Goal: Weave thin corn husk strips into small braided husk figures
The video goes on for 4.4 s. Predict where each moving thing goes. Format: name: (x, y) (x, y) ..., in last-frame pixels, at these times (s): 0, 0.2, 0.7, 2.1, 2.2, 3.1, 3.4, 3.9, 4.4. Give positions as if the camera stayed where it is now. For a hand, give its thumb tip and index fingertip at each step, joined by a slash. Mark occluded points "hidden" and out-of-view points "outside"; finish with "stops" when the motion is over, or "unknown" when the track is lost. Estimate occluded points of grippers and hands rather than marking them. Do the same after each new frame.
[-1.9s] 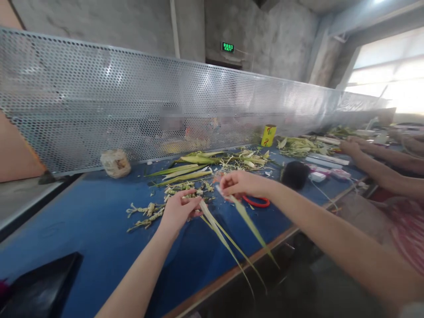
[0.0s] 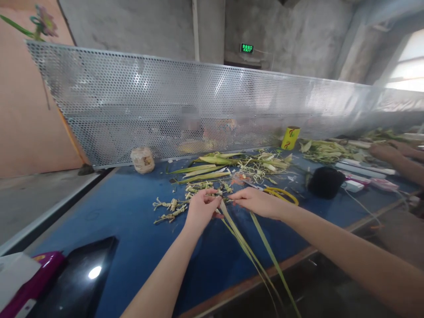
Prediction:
bundle of long corn husk strips: (240, 237) (240, 237) (239, 232) (246, 220) (247, 220) (246, 223) (241, 220) (246, 218) (245, 225)
left hand: (224, 198)/(219, 193) (222, 198)/(219, 193) (221, 196)/(219, 191) (221, 192)/(216, 185) (221, 193)/(216, 185) (225, 192)/(214, 181) (219, 187)/(207, 175) (209, 194)/(199, 178) (216, 191)/(206, 181)
right hand: (238, 204)/(229, 207) (235, 198)/(224, 192) unknown

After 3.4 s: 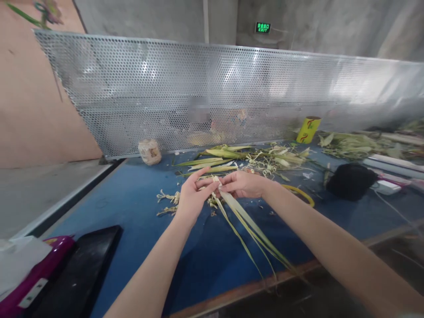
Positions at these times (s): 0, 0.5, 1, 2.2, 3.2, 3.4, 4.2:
bundle of long corn husk strips: (245, 219) (252, 217) (249, 224) (250, 225) (237, 203) (230, 200) (217, 197)
left hand: (222, 183)/(211, 168) (212, 189)/(203, 171) (220, 186)/(209, 175) (227, 185)/(215, 168) (200, 172)/(193, 167) (191, 170)/(185, 167) (175, 169)/(168, 170)
right hand: (220, 191)/(217, 192) (225, 189)/(227, 193) (224, 197)/(227, 196) (225, 195)/(231, 194) (224, 192)/(216, 203) (224, 195)/(218, 205) (227, 206)/(218, 215)

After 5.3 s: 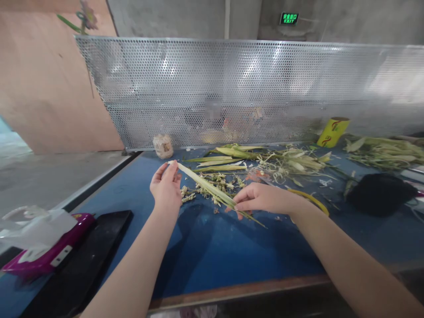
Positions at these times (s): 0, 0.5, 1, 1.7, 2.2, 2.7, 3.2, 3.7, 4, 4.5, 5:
bundle of long corn husk strips: (215, 191) (209, 179) (193, 203) (225, 237) (224, 238) (221, 235) (230, 236) stops
left hand: (177, 163)/(168, 164) (171, 157)/(159, 156) (140, 149)/(162, 136) (231, 194)/(239, 191) (233, 199)/(234, 190) (232, 192)/(234, 195) (236, 197)/(242, 199) (239, 205)/(239, 202) (239, 207)/(228, 190) (238, 201)/(217, 188) (238, 202)/(218, 189)
right hand: (236, 209)/(235, 219) (233, 193)/(235, 201) (240, 178)/(235, 178) (234, 186)/(227, 188) (231, 193)/(225, 191) (237, 190)/(228, 189) (241, 193)/(229, 194) (238, 196)/(230, 196) (239, 192)/(230, 197) (247, 183)/(245, 178) (245, 179)/(242, 182)

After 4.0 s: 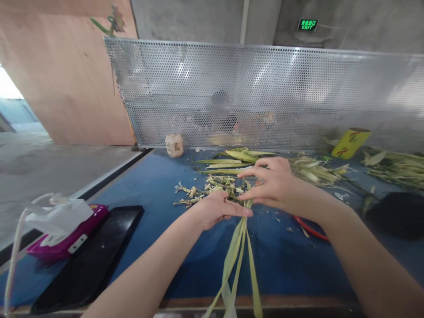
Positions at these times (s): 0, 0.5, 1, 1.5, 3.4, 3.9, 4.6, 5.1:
bundle of long corn husk strips: (239, 246) (238, 243) (239, 243) (238, 238) (204, 213) (211, 214) (221, 215) (231, 224)
left hand: (253, 214)/(238, 195) (252, 208)/(227, 192) (252, 208)/(227, 193) (248, 205)/(231, 189) (219, 179)/(220, 172) unknown
right hand: (253, 198)/(243, 202) (262, 189)/(259, 184) (260, 186)/(256, 188) (273, 160)/(271, 167) (219, 189)/(216, 185) (231, 181)/(233, 176) (239, 178)/(237, 170) (246, 170)/(247, 167)

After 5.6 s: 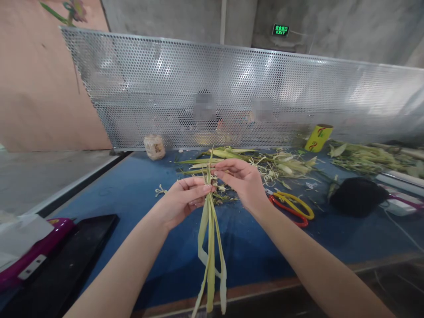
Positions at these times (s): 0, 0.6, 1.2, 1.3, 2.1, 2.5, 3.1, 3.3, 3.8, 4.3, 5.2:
left hand: (212, 187)/(208, 187) (211, 186)/(213, 179) (212, 187)/(209, 189) (212, 188)/(207, 189) (214, 187)/(208, 169) (216, 188)/(213, 174) (215, 184)/(203, 162) (214, 184)/(202, 161) (216, 187)/(195, 158) (216, 189)/(194, 155) (211, 184)/(190, 154)
right hand: (216, 174)/(217, 168) (219, 169)/(220, 166) (217, 174)/(216, 167) (219, 172)/(217, 166) (214, 179)/(215, 165) (214, 185)/(210, 163) (215, 190)/(211, 163) (213, 190)/(210, 166) (212, 193)/(212, 162) (212, 196)/(209, 161) (208, 193)/(212, 180)

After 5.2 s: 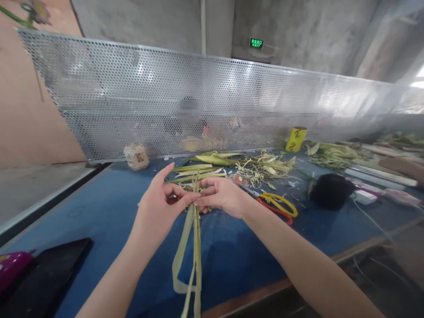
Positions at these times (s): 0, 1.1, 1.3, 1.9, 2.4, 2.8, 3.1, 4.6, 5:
bundle of long corn husk strips: (192, 231) (184, 226) (187, 217) (190, 209) (191, 211) (187, 231) (185, 227) (189, 187) (191, 189)
left hand: (195, 193)/(173, 163) (186, 180)/(188, 178) (189, 185)/(179, 169) (193, 187)/(180, 170) (198, 188)/(182, 172) (204, 191)/(190, 180) (200, 190)/(188, 175) (188, 182)/(154, 159) (193, 184)/(162, 162)
right hand: (193, 203)/(197, 189) (194, 200)/(195, 191) (196, 197)/(194, 186) (198, 195)/(195, 186) (200, 194)/(192, 177) (200, 190)/(193, 181) (198, 191)/(192, 184) (202, 195)/(198, 196) (204, 188)/(201, 192)

